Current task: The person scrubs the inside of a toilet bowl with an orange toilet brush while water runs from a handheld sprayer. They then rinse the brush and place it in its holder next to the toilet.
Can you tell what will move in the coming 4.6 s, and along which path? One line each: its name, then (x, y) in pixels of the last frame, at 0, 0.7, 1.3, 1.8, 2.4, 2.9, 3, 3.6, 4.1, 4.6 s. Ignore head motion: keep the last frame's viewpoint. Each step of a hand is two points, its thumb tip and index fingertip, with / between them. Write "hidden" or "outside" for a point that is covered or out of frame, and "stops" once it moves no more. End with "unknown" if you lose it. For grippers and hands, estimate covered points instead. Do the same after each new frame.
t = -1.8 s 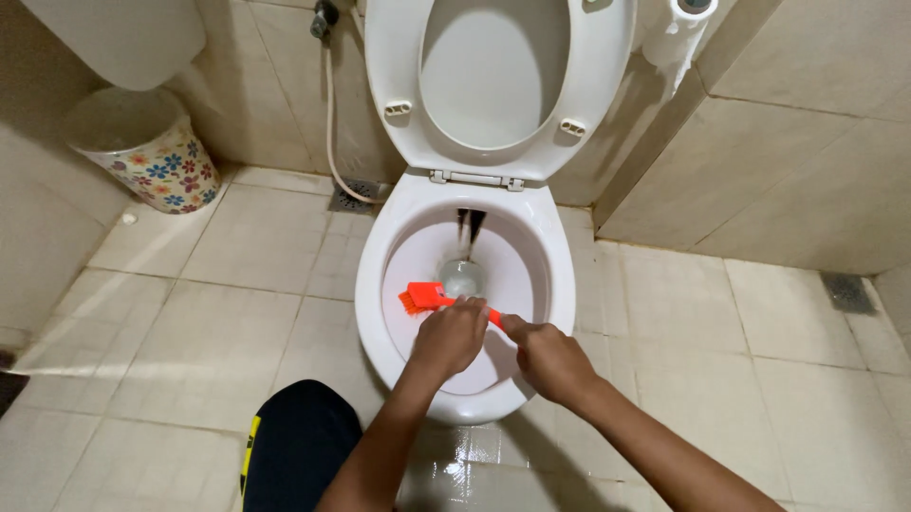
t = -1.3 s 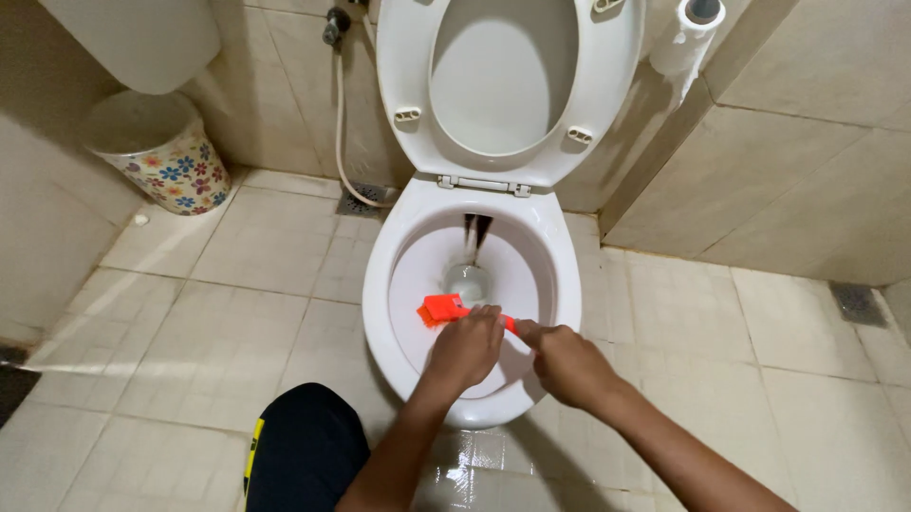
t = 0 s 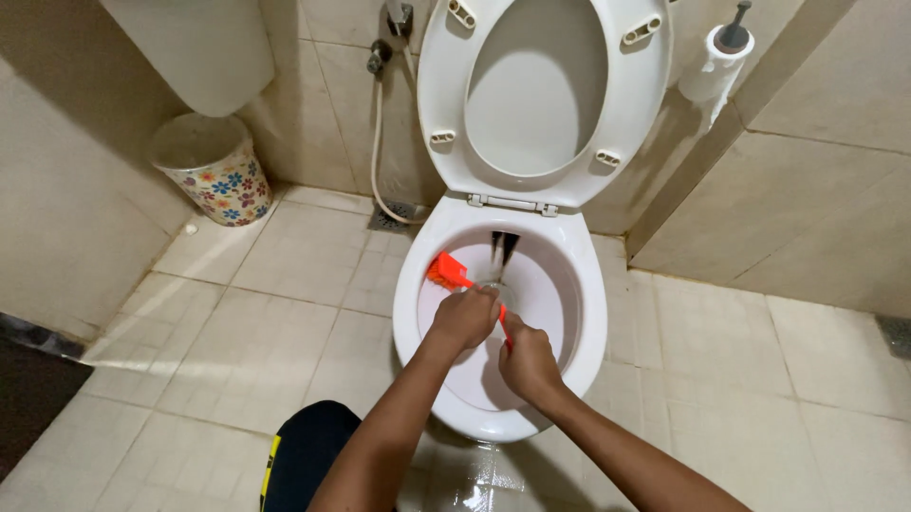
orange toilet brush: (468, 284) (457, 317) (493, 340) (479, 333) (470, 329) (501, 338) (485, 332) (504, 336) (498, 334) (477, 331)
left hand: (496, 305)/(490, 301) (490, 335)/(482, 332) (526, 350)/(520, 330) (517, 347)/(514, 327) (505, 346)/(502, 326) (534, 355)/(531, 333) (517, 352)/(515, 329) (544, 359)/(529, 328) (522, 359)/(524, 326) (517, 348)/(503, 324)
right hand: (512, 346)/(503, 312) (521, 383)/(500, 340) (603, 360)/(540, 333) (583, 366)/(543, 339) (563, 372)/(529, 337) (605, 374)/(560, 341) (579, 375)/(545, 344) (608, 373)/(563, 343) (600, 374)/(558, 342) (570, 376)/(533, 340)

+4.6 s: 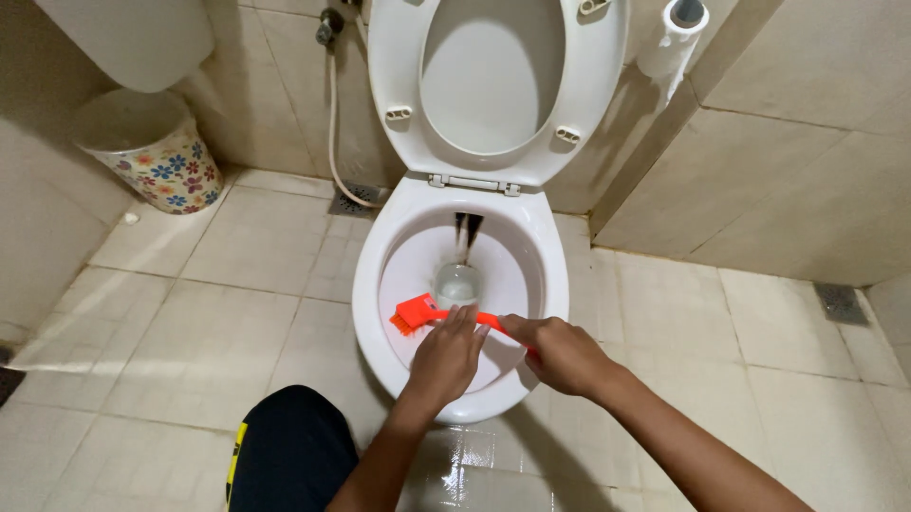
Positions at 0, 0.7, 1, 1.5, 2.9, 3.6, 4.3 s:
orange toilet brush: (446, 314) (443, 308) (478, 323) (444, 299) (451, 304) (453, 287) (465, 271)
left hand: (486, 330)/(472, 307) (483, 324)/(471, 306) (520, 335)/(506, 309) (476, 305)/(473, 302) (483, 314)/(477, 312) (488, 304)/(476, 291) (503, 306)/(483, 284)
right hand: (537, 355)/(501, 321) (535, 352)/(498, 316) (589, 341)/(536, 315) (530, 342)/(496, 307) (529, 354)/(500, 316) (524, 337)/(495, 300) (529, 313)/(507, 278)

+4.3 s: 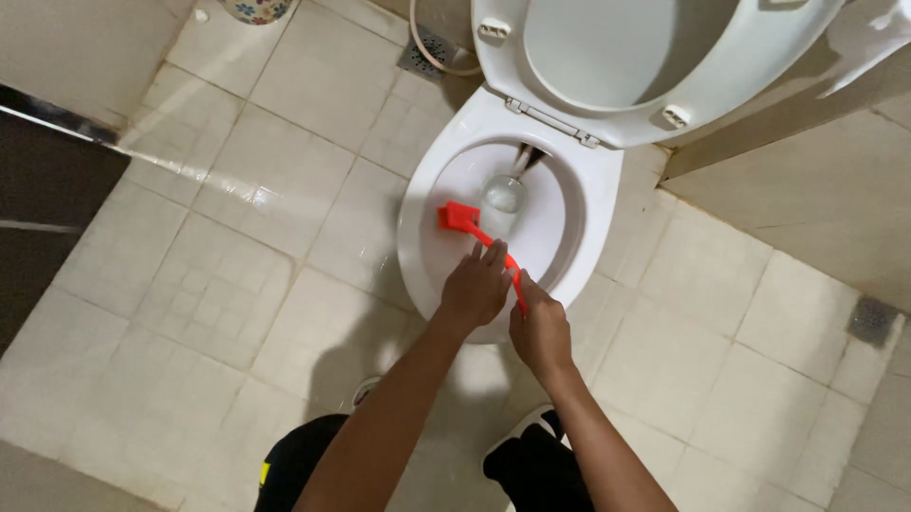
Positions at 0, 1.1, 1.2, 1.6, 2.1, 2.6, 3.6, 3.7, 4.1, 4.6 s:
orange toilet brush: (485, 239) outside outside outside outside outside (611, 105) (587, 121) (498, 194) (486, 216)
left hand: (510, 274)/(501, 245) outside/(897, 222) outside outside outside outside (728, 114)/(644, 116) (700, 129)/(614, 129) (583, 201)/(538, 192) (543, 232)/(514, 214)
right hand: (523, 304)/(516, 267) outside outside outside outside outside (778, 116)/(726, 81) (731, 138)/(683, 90) (586, 219)/(556, 186) (556, 239)/(534, 211)

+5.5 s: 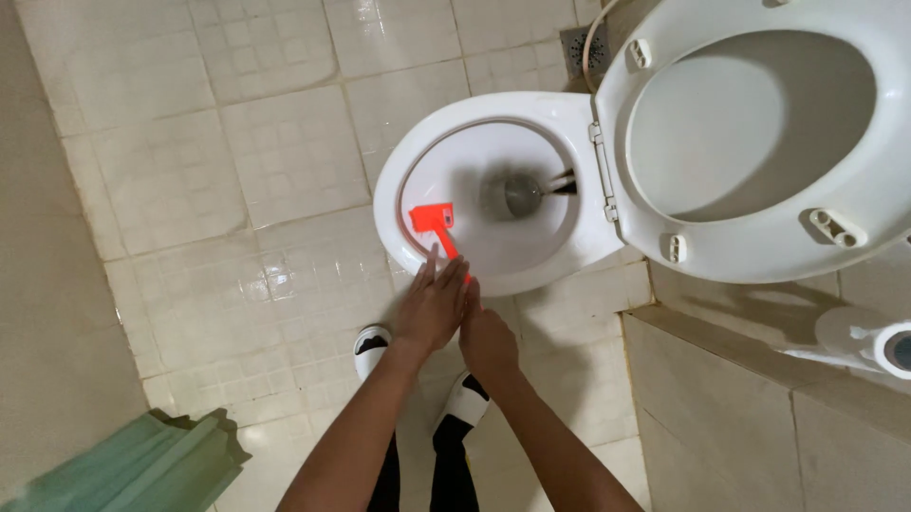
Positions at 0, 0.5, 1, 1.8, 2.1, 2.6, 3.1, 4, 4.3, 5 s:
orange toilet brush: (448, 245) (455, 243) (450, 218) (459, 253) (456, 259) (460, 247) (467, 241) (462, 259) (462, 249) (462, 219)
left hand: (465, 289)/(463, 262) (472, 287)/(469, 260) (463, 261)/(464, 233) (468, 293)/(469, 265) (464, 299)/(465, 271) (464, 286)/(469, 261) (470, 280)/(478, 256) (468, 295)/(474, 269) (468, 285)/(470, 257) (468, 257)/(473, 232)
right hand: (468, 316)/(477, 278) (474, 316)/(485, 277) (460, 278)/(474, 251) (469, 315)/(484, 287) (464, 327)/(480, 294) (449, 304)/(474, 281) (449, 299)/(477, 279) (459, 316)/(478, 296) (455, 303)/(471, 289) (448, 276)/(470, 256)

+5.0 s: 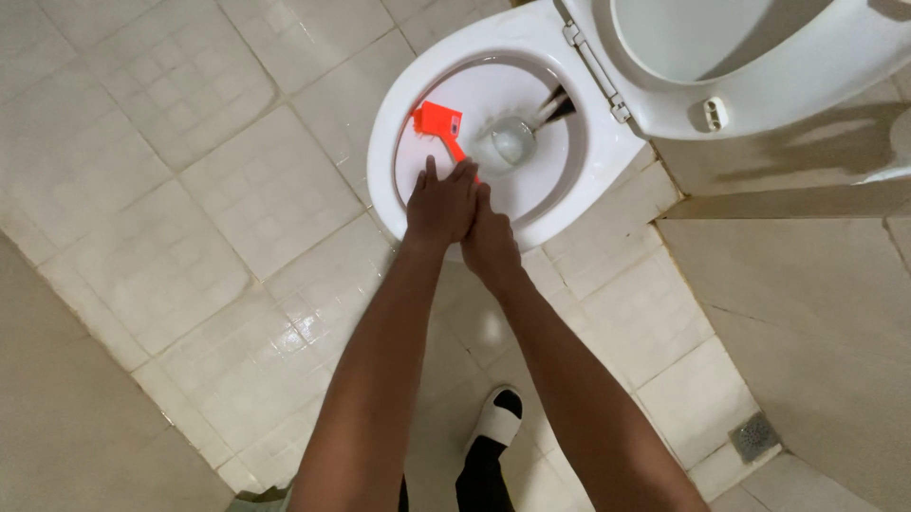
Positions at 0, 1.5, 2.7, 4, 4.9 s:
orange toilet brush: (455, 149) (412, 198) (425, 194) (441, 198) (432, 162)
left hand: (475, 189)/(472, 163) (429, 232)/(426, 208) (451, 230)/(437, 202) (470, 233)/(456, 204) (457, 194)/(445, 171)
right hand: (462, 214)/(478, 186) (428, 255)/(442, 226) (457, 247)/(461, 223) (474, 257)/(478, 222) (453, 230)/(468, 186)

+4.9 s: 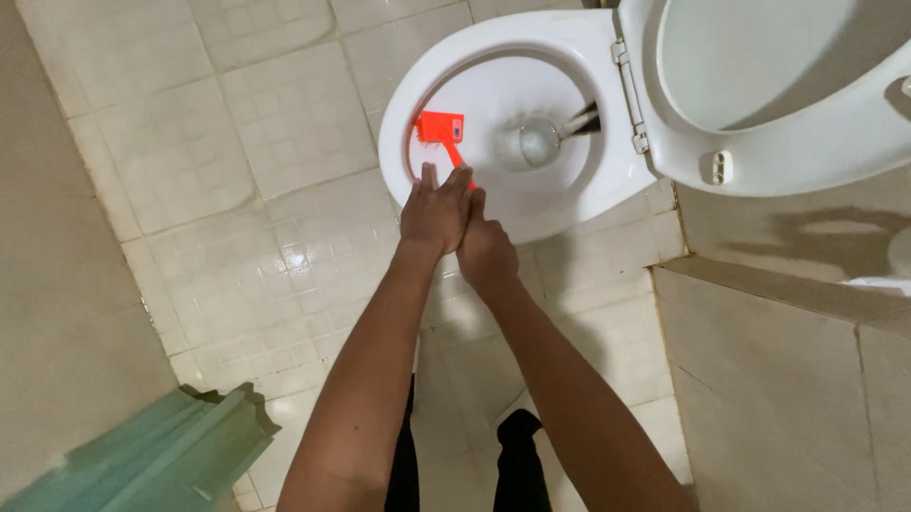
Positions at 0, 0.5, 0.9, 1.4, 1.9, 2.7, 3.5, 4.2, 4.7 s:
orange toilet brush: (455, 156) (453, 191) (457, 168) (470, 184) (491, 215) (480, 180) (449, 161) (435, 174) (440, 184)
left hand: (470, 194)/(466, 169) (467, 236)/(465, 209) (472, 203)/(468, 178) (482, 222)/(480, 198) (506, 246)/(503, 222) (496, 209)/(492, 186) (461, 195)/(460, 169) (451, 209)/(448, 182) (451, 223)/(450, 194)
right hand: (457, 227)/(483, 189) (464, 265)/(484, 227) (464, 227)/(478, 210) (481, 248)/(498, 225) (506, 268)/(517, 252) (483, 230)/(500, 217) (449, 220)/(471, 204) (447, 236)/(465, 206) (451, 257)/(467, 218)

